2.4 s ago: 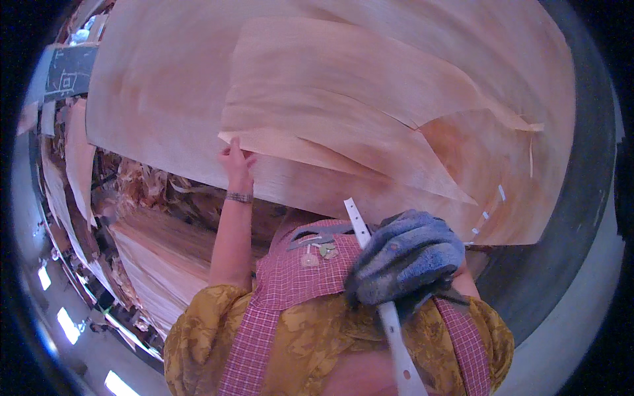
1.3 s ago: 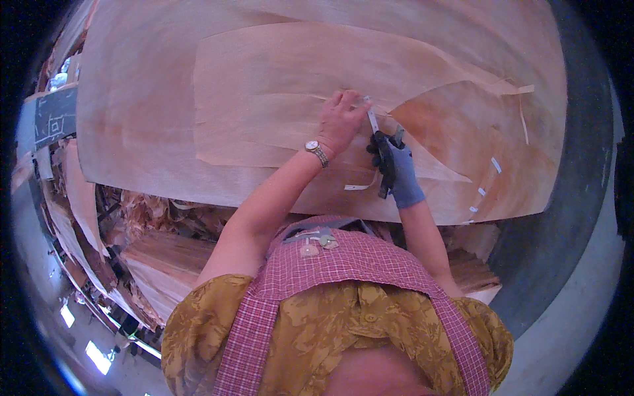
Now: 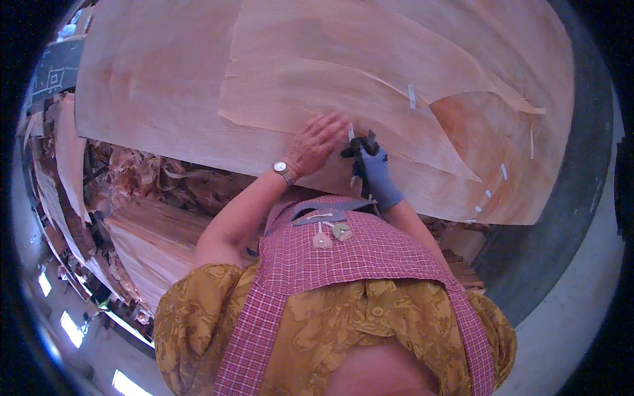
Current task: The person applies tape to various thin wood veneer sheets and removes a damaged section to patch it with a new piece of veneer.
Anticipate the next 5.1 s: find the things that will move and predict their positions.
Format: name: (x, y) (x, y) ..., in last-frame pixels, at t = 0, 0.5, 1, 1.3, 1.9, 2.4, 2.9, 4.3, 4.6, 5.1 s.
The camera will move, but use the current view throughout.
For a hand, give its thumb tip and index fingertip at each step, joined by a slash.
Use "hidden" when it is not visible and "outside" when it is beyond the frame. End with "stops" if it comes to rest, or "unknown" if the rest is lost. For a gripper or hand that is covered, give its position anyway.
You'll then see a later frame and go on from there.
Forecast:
thin veneer patch sheet: (332, 79) (332, 79) (332, 79) (332, 63) (339, 68) (343, 74) (342, 68) (343, 74) (348, 71) (348, 71)
utility knife: (371, 142) (348, 141) (330, 128) (398, 93) (404, 99) (390, 89) (376, 80) (404, 29) (409, 23) (381, 34)
white perforated tape strip: (352, 137) (324, 150) (238, 223) (242, 240) (245, 230) (250, 223) (239, 196) (259, 203) (275, 194) (287, 149)
left hand: (335, 144)/(345, 123) (336, 101)/(339, 89) (244, 73)/(231, 62) (287, 114)/(265, 89) (289, 120)/(268, 89) (282, 106)/(256, 80) (241, 82)/(224, 83) (338, 104)/(328, 65) (351, 99)/(342, 62) (350, 51)/(335, 18)
right hand: (356, 141)/(350, 145) (332, 153)/(333, 145) (308, 132)/(304, 125) (390, 99)/(396, 81) (397, 108)/(405, 87) (403, 92)/(409, 70) (368, 103)/(360, 80) (391, 35)/(400, 21) (396, 26)/(405, 14) (374, 29)/(385, 13)

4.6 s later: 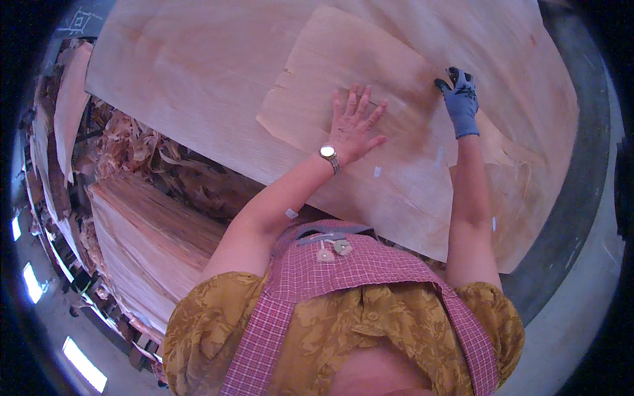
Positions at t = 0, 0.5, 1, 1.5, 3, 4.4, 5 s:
utility knife: (452, 79) (426, 84) (446, 94) (317, 112) (387, 176) (416, 234) (319, 209)
white perforated tape strip: (291, 214) (313, 172) (241, 220) (245, 227) (278, 227) (273, 219) (299, 223)
narrow pointed veneer offcut: hidden hidden hidden hidden (414, 206) (469, 284) hidden
left hand: (385, 139)/(388, 102) (395, 92)/(392, 57) (300, 101)/(282, 70) (292, 113)/(285, 91) (321, 117)/(319, 97) (321, 112)/(319, 93) (329, 107)/(325, 100)
right hand: (440, 79)/(450, 69) (421, 77)/(435, 65) (449, 73)/(450, 66) (315, 119)/(319, 118) (397, 185)/(395, 179) (415, 245)/(415, 238) (314, 225)/(304, 215)

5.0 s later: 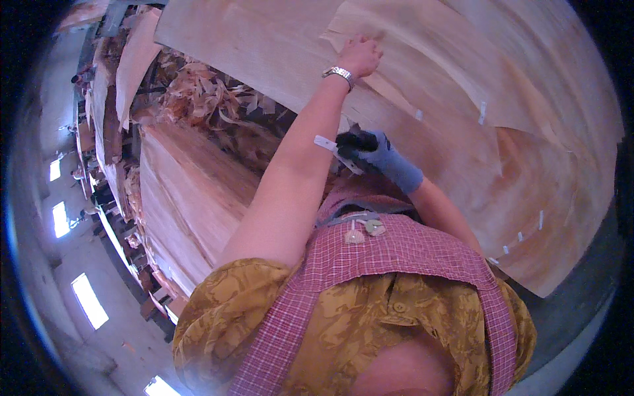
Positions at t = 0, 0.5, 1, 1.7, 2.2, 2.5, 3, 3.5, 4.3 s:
utility knife: (355, 137) (402, 144) (397, 99) (402, 99) (430, 139) (466, 151) (466, 155) (465, 126) (351, 47)
white perforated tape strip: (332, 148) (371, 157) (373, 91) (384, 104) (414, 143) (449, 157) (461, 151) (441, 134) hidden
left hand: (378, 57)/(376, 53) (370, 60)/(372, 44) (350, 72)/(359, 55) (353, 98)/(367, 79) (400, 143)/(418, 124) (404, 141)/(422, 122) (438, 159)/(455, 155) (444, 106)/(448, 78) (350, 60)/(334, 28)
right hand: (347, 151)/(338, 142) (401, 161)/(398, 161) (384, 95)/(379, 99) (393, 111)/(396, 117) (419, 139)/(417, 142) (452, 153)/(450, 155) (463, 164)/(470, 159) (444, 135)/(448, 129) (358, 52)/(360, 48)

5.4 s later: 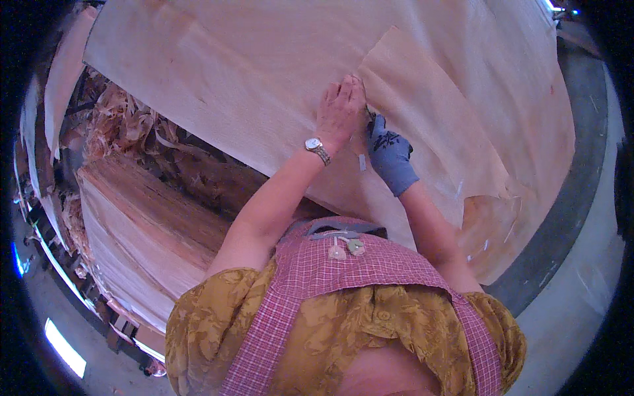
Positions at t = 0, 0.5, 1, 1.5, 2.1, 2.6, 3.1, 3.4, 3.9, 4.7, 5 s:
utility knife: (371, 119) (390, 126) (361, 83) (418, 100) (465, 153) (486, 200) (445, 178) (473, 169) (474, 196) (438, 193) (442, 223)
white perforated tape strip: hidden (352, 143) (339, 139) (327, 135) (385, 134) (389, 124) hidden hidden hidden hidden hidden
left hand: (354, 100)/(357, 78) (357, 106)/(364, 82) (362, 108)/(357, 70) (344, 103)/(359, 70) (408, 109)/(410, 81) (416, 106)/(416, 77) (423, 179)/(438, 166) (417, 179)/(434, 165) (428, 182)/(437, 167) (433, 182)/(438, 163) (432, 183)/(437, 162)
right hand: (375, 136)/(378, 121) (391, 134)/(395, 127) (358, 93)/(357, 87) (427, 108)/(427, 102) (465, 160)/(466, 154) (483, 205)/(487, 198) (452, 180)/(453, 177) (478, 174)/(477, 170) (475, 201)/(476, 195) (442, 206)/(445, 193) (446, 230)/(447, 220)

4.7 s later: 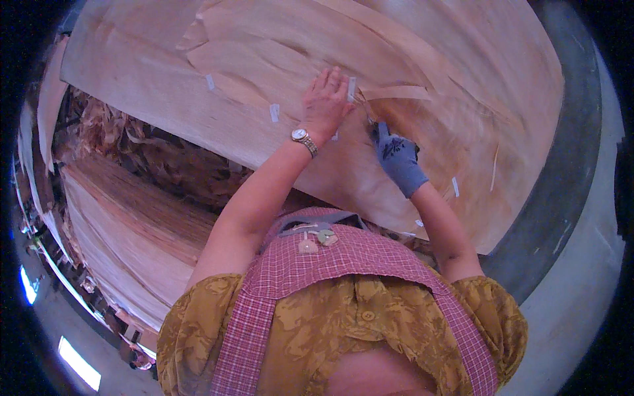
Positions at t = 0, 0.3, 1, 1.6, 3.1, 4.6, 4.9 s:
utility knife: (372, 126) (393, 166) (417, 109) (482, 74) (429, 123) (430, 101) (434, 97)
white perforated tape strip: hidden hidden hidden (319, 146) (418, 114) (420, 100) (407, 112)
left hand: (349, 105)/(345, 78) (349, 106)/(344, 78) (346, 102)/(341, 75) (347, 98)/(345, 78) (358, 90)/(360, 72) (402, 100)/(410, 92) (400, 103)/(412, 94)
right hand: (382, 140)/(384, 125) (400, 175)/(400, 161) (401, 113)/(406, 103) (468, 74)/(479, 66) (415, 129)/(411, 125) (418, 105)/(413, 107) (429, 104)/(433, 106)

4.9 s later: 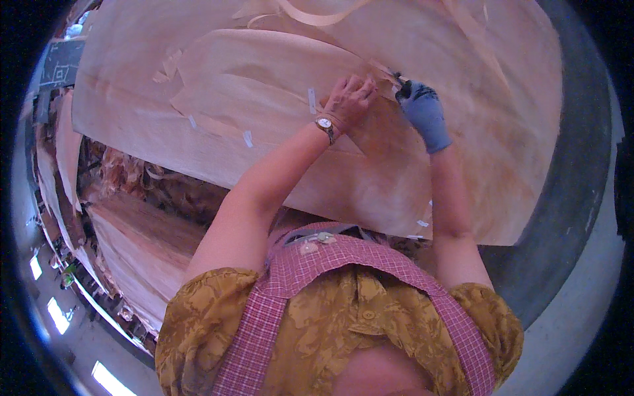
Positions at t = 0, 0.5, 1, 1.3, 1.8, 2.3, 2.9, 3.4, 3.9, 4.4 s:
utility knife: (400, 83) (363, 124) (386, 136) (374, 136) (366, 134) (354, 89) (334, 83) (501, 19) outside (81, 91)
white perforated tape strip: (364, 105) (346, 133) (360, 136) (350, 139) (354, 136) (342, 104) (323, 105) (309, 106) (309, 106) hidden
long curved veneer offcut: (342, 15) (342, 15) (342, 15) (342, 15) (342, 15) (342, 15) (342, 15) outside (482, 196) hidden
left hand: (365, 98)/(374, 86) (324, 146)/(332, 123) (335, 139)/(344, 122) (339, 136)/(356, 130) (336, 144)/(356, 134) (342, 149)/(355, 135) (347, 148)/(356, 138) (288, 148)/(299, 130) (159, 167)/(157, 154) (94, 152)/(94, 142)
right hand: (396, 92)/(403, 92) (359, 137)/(358, 123) (366, 139)/(365, 139) (356, 140)/(358, 138) (354, 141)/(358, 137) (346, 102)/(352, 94) (326, 93)/(340, 67) (500, 14)/(491, 6) (457, 230)/(464, 232) (79, 94)/(81, 89)

